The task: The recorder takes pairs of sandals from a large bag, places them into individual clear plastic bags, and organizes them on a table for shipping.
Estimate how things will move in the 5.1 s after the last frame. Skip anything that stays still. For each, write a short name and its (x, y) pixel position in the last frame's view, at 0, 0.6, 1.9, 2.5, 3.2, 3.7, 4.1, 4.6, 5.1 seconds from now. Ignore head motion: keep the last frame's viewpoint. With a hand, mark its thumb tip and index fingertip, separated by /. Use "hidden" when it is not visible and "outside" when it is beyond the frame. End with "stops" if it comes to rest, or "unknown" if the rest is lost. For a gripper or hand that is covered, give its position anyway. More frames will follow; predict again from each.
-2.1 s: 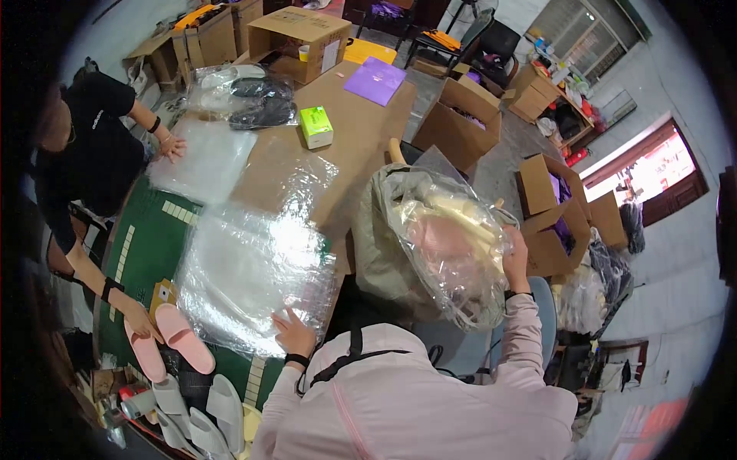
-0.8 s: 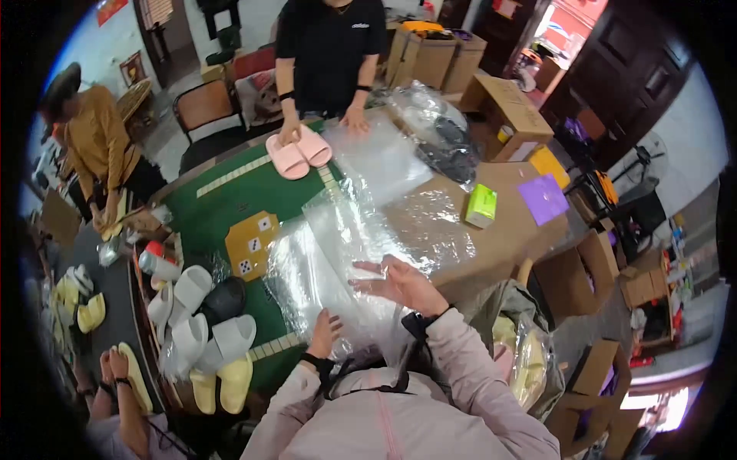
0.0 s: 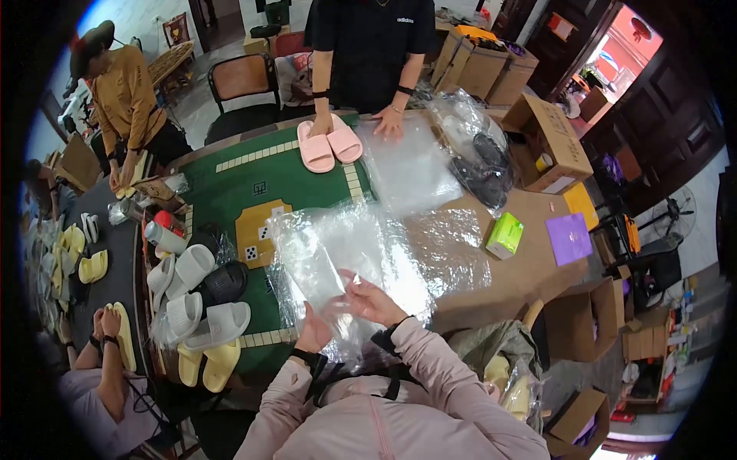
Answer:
pair of light gray sandals: (188, 293) (188, 293) (188, 293) (188, 293) (193, 289) (160, 294) (293, 300) (329, 284) (329, 283)
clear plastic bag: (442, 252) (439, 255) (354, 278) stops
left hand: (303, 302)/(335, 301) (315, 309)/(318, 310) (319, 323)/(309, 310) (225, 323)/(210, 319) (181, 299)/(172, 294) (154, 313)/(144, 298) (299, 316)/(280, 285) (319, 317)/(307, 306) (331, 321)/(326, 320)
right hand: (352, 286)/(338, 276) (406, 285)/(428, 270) (378, 314)/(370, 313) (383, 316)/(362, 312) (349, 331)/(344, 318) (345, 330)/(339, 316) (343, 332)/(336, 317) (340, 339)/(333, 321) (349, 299)/(366, 277)

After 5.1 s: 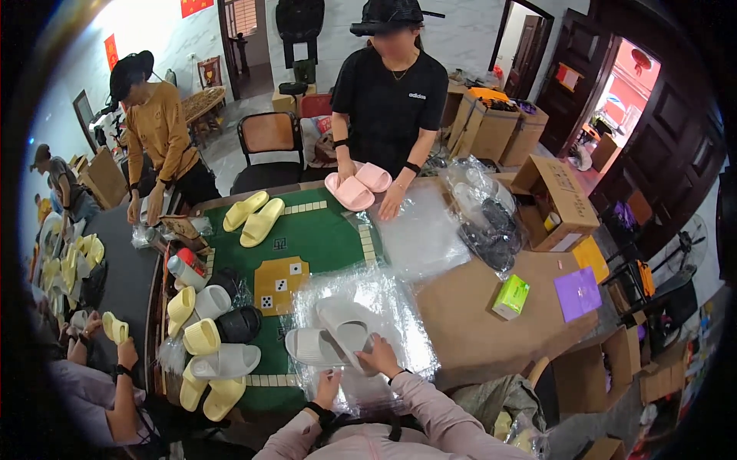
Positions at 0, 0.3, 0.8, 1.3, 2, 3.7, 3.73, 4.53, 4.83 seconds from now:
pair of light gray sandals: (340, 337) (334, 340) (350, 349) (355, 346) (404, 347) (378, 394) (379, 393) (393, 361) (392, 357)
left hand: (338, 372)/(333, 371) (330, 366)/(335, 367) (331, 379)/(332, 375) (348, 405)/(347, 386) (344, 391)/(345, 380) (348, 349)/(352, 351) (348, 350)/(353, 352) (371, 382)/(376, 361) (366, 379)/(367, 357)
right hand: (357, 353)/(375, 334) (358, 359)/(365, 347) (382, 355)/(387, 339) (353, 360)/(353, 351) (412, 357)/(413, 347) (395, 399)/(386, 387) (396, 398)/(387, 386) (385, 385)/(392, 381) (381, 377)/(390, 375)

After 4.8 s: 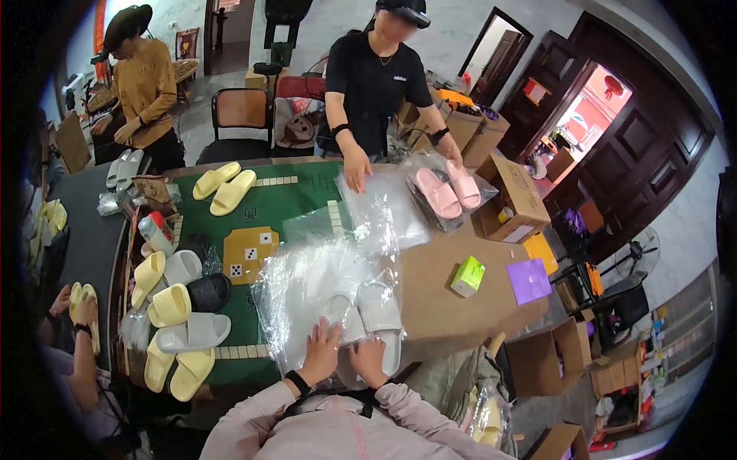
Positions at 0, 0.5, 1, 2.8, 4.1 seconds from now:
pair of light gray sandals: (364, 324) (361, 331) (350, 323) (324, 322) (499, 362)
clear plastic bag: (330, 299) (334, 308) (327, 311) (326, 312) (503, 352)
left hand: (338, 348)/(339, 325) (332, 349)/(330, 330) (337, 350)/(344, 331) (305, 358)/(313, 347) (387, 411)/(402, 405)
right hand: (351, 347)/(359, 346) (351, 348)/(358, 348) (344, 350)/(348, 340) (319, 350)/(319, 329) (475, 392)/(485, 388)

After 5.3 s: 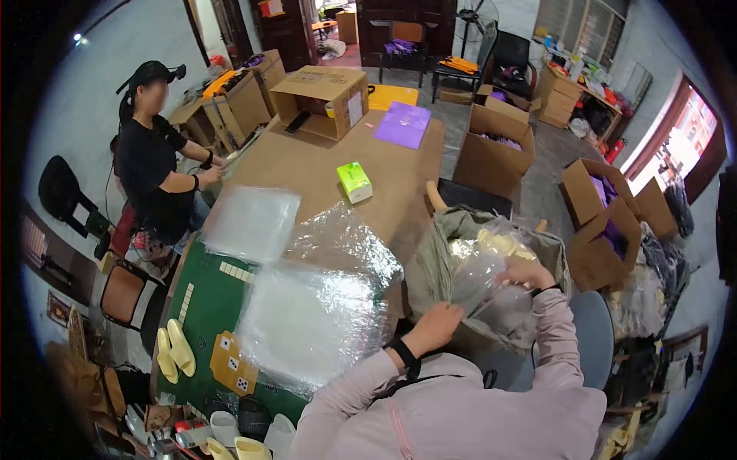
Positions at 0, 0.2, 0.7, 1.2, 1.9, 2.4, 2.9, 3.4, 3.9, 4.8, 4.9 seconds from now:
pair of light gray sandals: (495, 293) (479, 296) hidden hidden hidden hidden hidden hidden hidden hidden hidden
pair of yellow sandals: (238, 451) (238, 451) (238, 451) (238, 451) (238, 451) (238, 451) (238, 451) (238, 451) (238, 451) (251, 459) outside
clear plastic bag: (346, 253) (346, 253) (346, 253) (346, 253) (346, 253) (346, 253) (344, 254) (300, 314) (299, 328) stops
left hand: (447, 326)/(455, 317) (442, 330)/(450, 323) (397, 325)/(388, 309) (364, 354)/(349, 346) (290, 368)/(300, 354) (311, 357)/(292, 360) (321, 373)/(328, 376) (325, 373)/(331, 375) (336, 380)/(329, 381) outside outside
right hand: (496, 278)/(505, 277) (468, 291)/(479, 293) (393, 236)/(400, 232) (345, 285)/(347, 270) (328, 354)/(314, 340) (349, 362)/(326, 362) (349, 287)/(350, 269) (323, 315)/(316, 308) (341, 363)/(324, 350) (351, 377)/(327, 375) (351, 377)/(327, 374)

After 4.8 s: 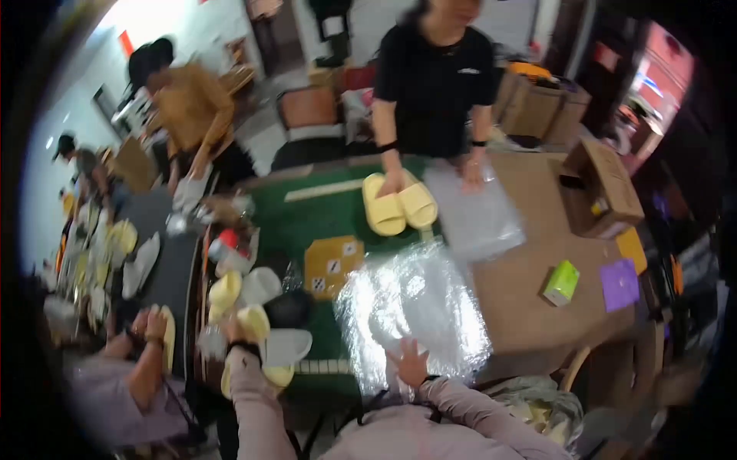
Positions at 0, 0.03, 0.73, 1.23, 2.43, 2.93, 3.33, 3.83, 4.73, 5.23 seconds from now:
pair of yellow sandals: (237, 310) (216, 317) hidden hidden (420, 321) (430, 336) (431, 334) (432, 327) (488, 345) (437, 377)

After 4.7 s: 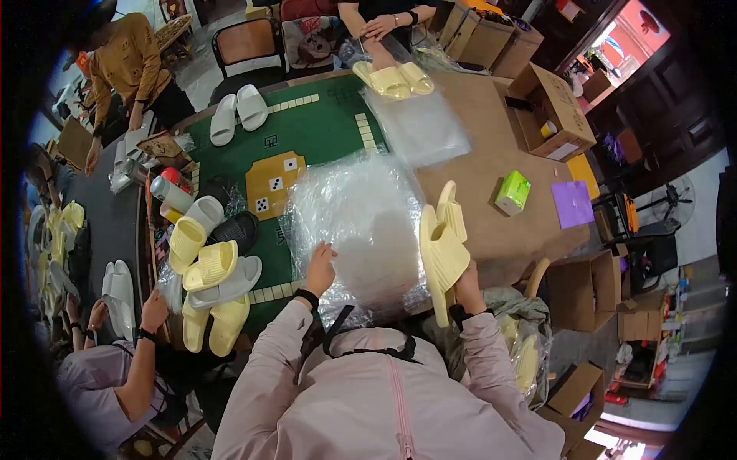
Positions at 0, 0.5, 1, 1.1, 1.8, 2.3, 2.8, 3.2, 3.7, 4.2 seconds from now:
pair of yellow sandals: (443, 244) (396, 283) (394, 285) (397, 283) (394, 283) (386, 287) (379, 286) (381, 286) (385, 281) (398, 257)
clear plastic bag: (359, 236) (359, 236) (359, 236) (359, 236) (357, 228) (361, 225) (356, 222) (356, 225) (355, 228) (347, 221)
left hand: (329, 262)/(334, 256) (359, 293)/(357, 271) (354, 290)/(356, 272) (350, 281)/(351, 270) (346, 272)/(345, 263) (333, 261)/(333, 257) (336, 254)/(339, 248) (337, 249)/(336, 248) (343, 251)/(345, 243) (362, 267)/(375, 252)
right hand: (450, 257)/(447, 246) (407, 299)/(403, 282) (408, 299)/(401, 283) (410, 297)/(402, 280) (406, 299)/(399, 284) (403, 299)/(394, 287) (393, 301)/(385, 285) (392, 298)/(388, 286) (394, 292)/(386, 276) (395, 278)/(392, 268)

